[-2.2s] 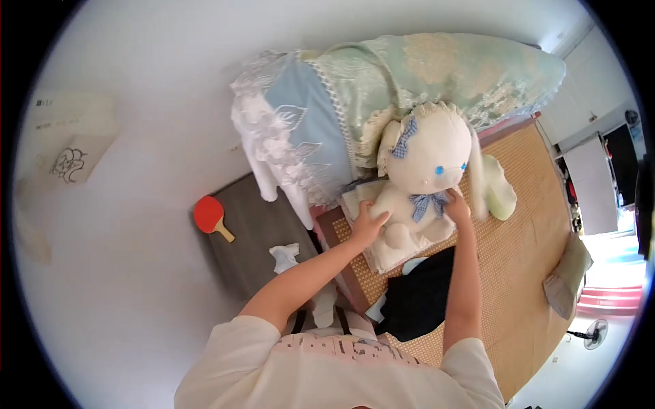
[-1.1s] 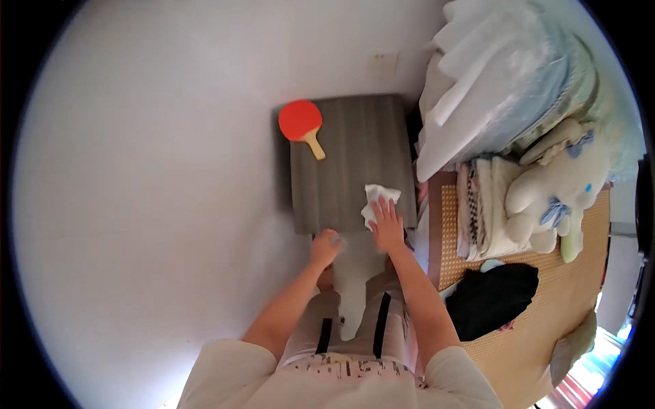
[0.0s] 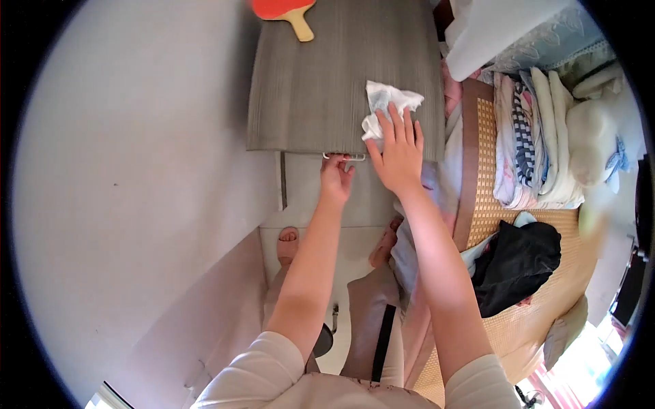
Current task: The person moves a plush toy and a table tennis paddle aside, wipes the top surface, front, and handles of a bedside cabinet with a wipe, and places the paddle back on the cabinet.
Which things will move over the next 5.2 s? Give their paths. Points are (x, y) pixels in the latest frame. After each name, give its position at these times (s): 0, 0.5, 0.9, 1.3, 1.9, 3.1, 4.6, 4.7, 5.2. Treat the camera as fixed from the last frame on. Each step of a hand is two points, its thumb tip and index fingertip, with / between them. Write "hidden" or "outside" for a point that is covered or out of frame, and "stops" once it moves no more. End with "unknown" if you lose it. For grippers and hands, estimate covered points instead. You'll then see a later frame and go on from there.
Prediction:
red table tennis paddle: (286, 8) (286, 8) (286, 8) (286, 8) (286, 8) (286, 8) (286, 8) (286, 8) (305, 103)
white wipe: (389, 107) (393, 203) (341, 165) (385, 170) (386, 179) (391, 217) (411, 150) (411, 150) (323, 213)
left hand: (340, 155)/(337, 153) (340, 220)/(338, 214) (340, 236)/(338, 231) (332, 306)/(325, 296) (341, 308)/(339, 300) (286, 214)/(270, 204) (313, 153)/(285, 119) (322, 138)/(300, 106) (279, 184)/(263, 168)
right hand: (371, 140)/(380, 111) (380, 237)/(384, 208) (333, 202)/(330, 164) (368, 195)/(376, 160) (366, 201)/(378, 168) (370, 227)/(381, 211) (393, 158)/(410, 130) (393, 159)/(410, 131) (318, 227)/(316, 198)

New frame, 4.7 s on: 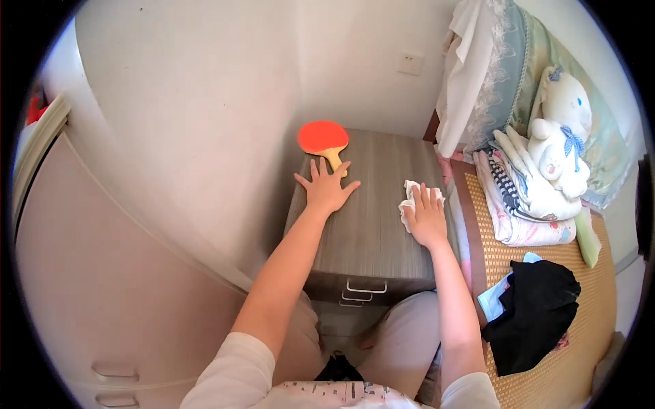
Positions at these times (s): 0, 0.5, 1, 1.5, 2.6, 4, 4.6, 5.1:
red table tennis paddle: (324, 140) (334, 183) (271, 168) (274, 173) (541, 274) (532, 284) stops
white wipe: (420, 203) (351, 237) (297, 225) (425, 251) (363, 235) (449, 254) (323, 155) (328, 221)
left hand: (353, 187)/(340, 161) (314, 212)/(305, 194) (264, 225)/(267, 213) (278, 219)/(285, 213) (373, 251)/(372, 228) (294, 209)/(278, 202) (319, 223)/(280, 194) (324, 229)/(286, 196)
right hand: (407, 208)/(417, 186) (344, 254)/(347, 220) (295, 240)/(289, 211) (403, 258)/(415, 230) (523, 276)/(528, 276) (434, 261)/(438, 240) (300, 167)/(308, 144) (320, 245)/(310, 213)

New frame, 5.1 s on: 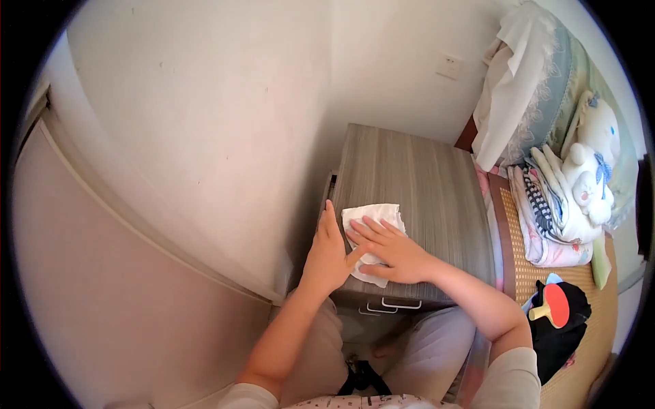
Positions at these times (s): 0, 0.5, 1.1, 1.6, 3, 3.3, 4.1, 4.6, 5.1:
white wipe: (372, 235) (360, 133) (392, 237) hidden (351, 208) (362, 136) (395, 261) (413, 210) (404, 140)
left hand: (370, 246)/(326, 204) (374, 245)/(333, 204) (370, 241)/(336, 203) (365, 236)/(327, 201) (318, 230)/(318, 211) (339, 234)/(331, 214) (365, 250)/(347, 218) (386, 207)/(378, 179) (389, 193)/(378, 170)
right hand: (362, 262)/(352, 225) (342, 137)/(352, 121) (381, 264)/(374, 229) unknown

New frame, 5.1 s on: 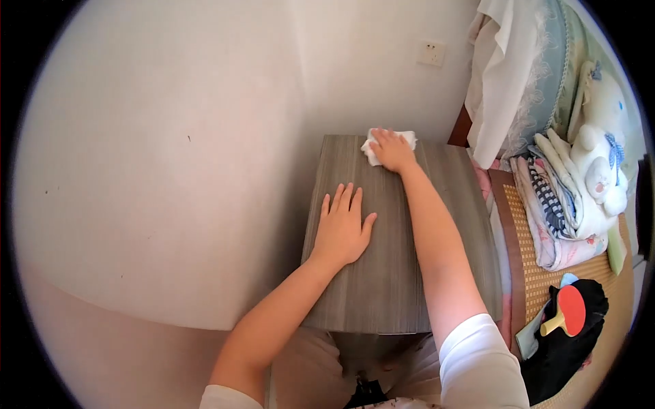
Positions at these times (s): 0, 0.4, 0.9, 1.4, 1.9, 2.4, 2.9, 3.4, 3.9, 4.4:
white wipe: (388, 145) (401, 195) (448, 307) (420, 152) (436, 200) (472, 284) (447, 152) (479, 224) (455, 315) (488, 314)
right hand: (372, 144)/(375, 130) (386, 208)/(382, 182) (433, 328)/(428, 294) (401, 155)/(406, 138) (421, 213)/(420, 185) (456, 301)/(456, 266) (433, 150)/(438, 137) (470, 231)/(475, 206) (434, 339)/(443, 304) (468, 328)/(479, 305)

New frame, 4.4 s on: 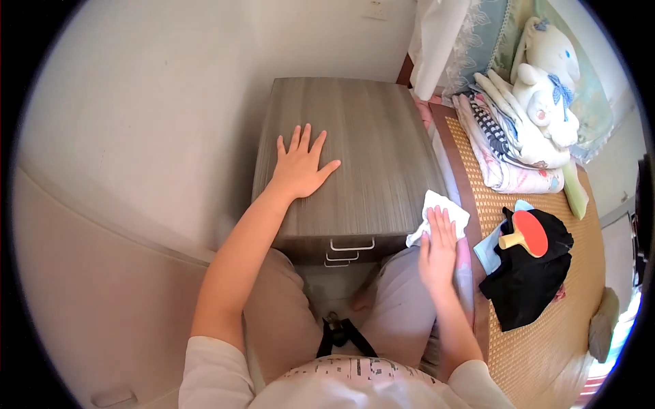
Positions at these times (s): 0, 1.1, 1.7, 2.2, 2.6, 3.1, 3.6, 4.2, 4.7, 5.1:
white wipe: (438, 219) (271, 216) (437, 197) (289, 181) (431, 173) (301, 128) (409, 128) (339, 90) (332, 104) (420, 160)
left hand: (335, 162)/(320, 132) (274, 230)/(268, 214) (254, 234)/(264, 223) (243, 233)/(242, 214) (293, 170)/(278, 145) (282, 169)/(272, 140) (295, 168)/(276, 146) unknown
right hand: (421, 234)/(427, 210) (259, 241)/(247, 214) (430, 199)/(434, 174) (267, 194)/(270, 161) (413, 176)/(421, 152) (281, 139)/(275, 118) (390, 129)/(394, 111) (316, 91)/(326, 76) (310, 111)/(311, 94) (405, 164)/(401, 143)

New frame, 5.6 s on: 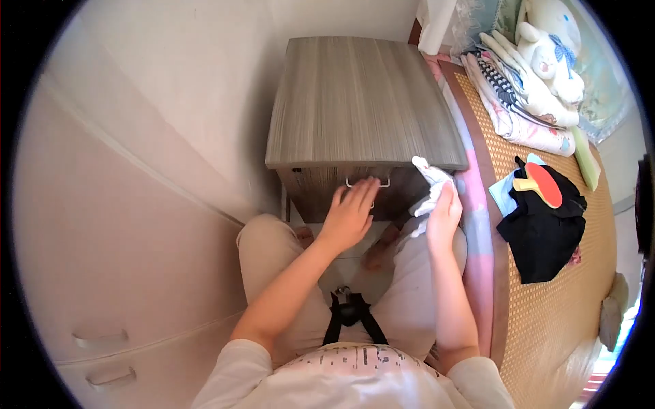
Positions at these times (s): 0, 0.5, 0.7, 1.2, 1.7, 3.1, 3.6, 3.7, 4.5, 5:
white wipe: (432, 192) (333, 187) (324, 182) (321, 177) (327, 186) (377, 189) (374, 191) (368, 193) (420, 180) (412, 183)
left hand: (371, 212)/(378, 187) (372, 228)/(372, 204) (363, 243)/(364, 220) (353, 249)/(354, 227) (351, 262)/(348, 241) (352, 249)/(351, 236) (345, 170)/(353, 163) (371, 141)/(376, 123) (394, 133)/(401, 114) (398, 129)/(402, 114)
right hand: (439, 184)/(429, 175) (332, 208)/(317, 184) (326, 204)/(306, 189) (322, 184)/(295, 175) (329, 200)/(298, 197) (374, 197)/(372, 184) (359, 200)/(362, 190) (359, 201)/(360, 191) (406, 183)/(417, 173) (399, 190)/(408, 182)

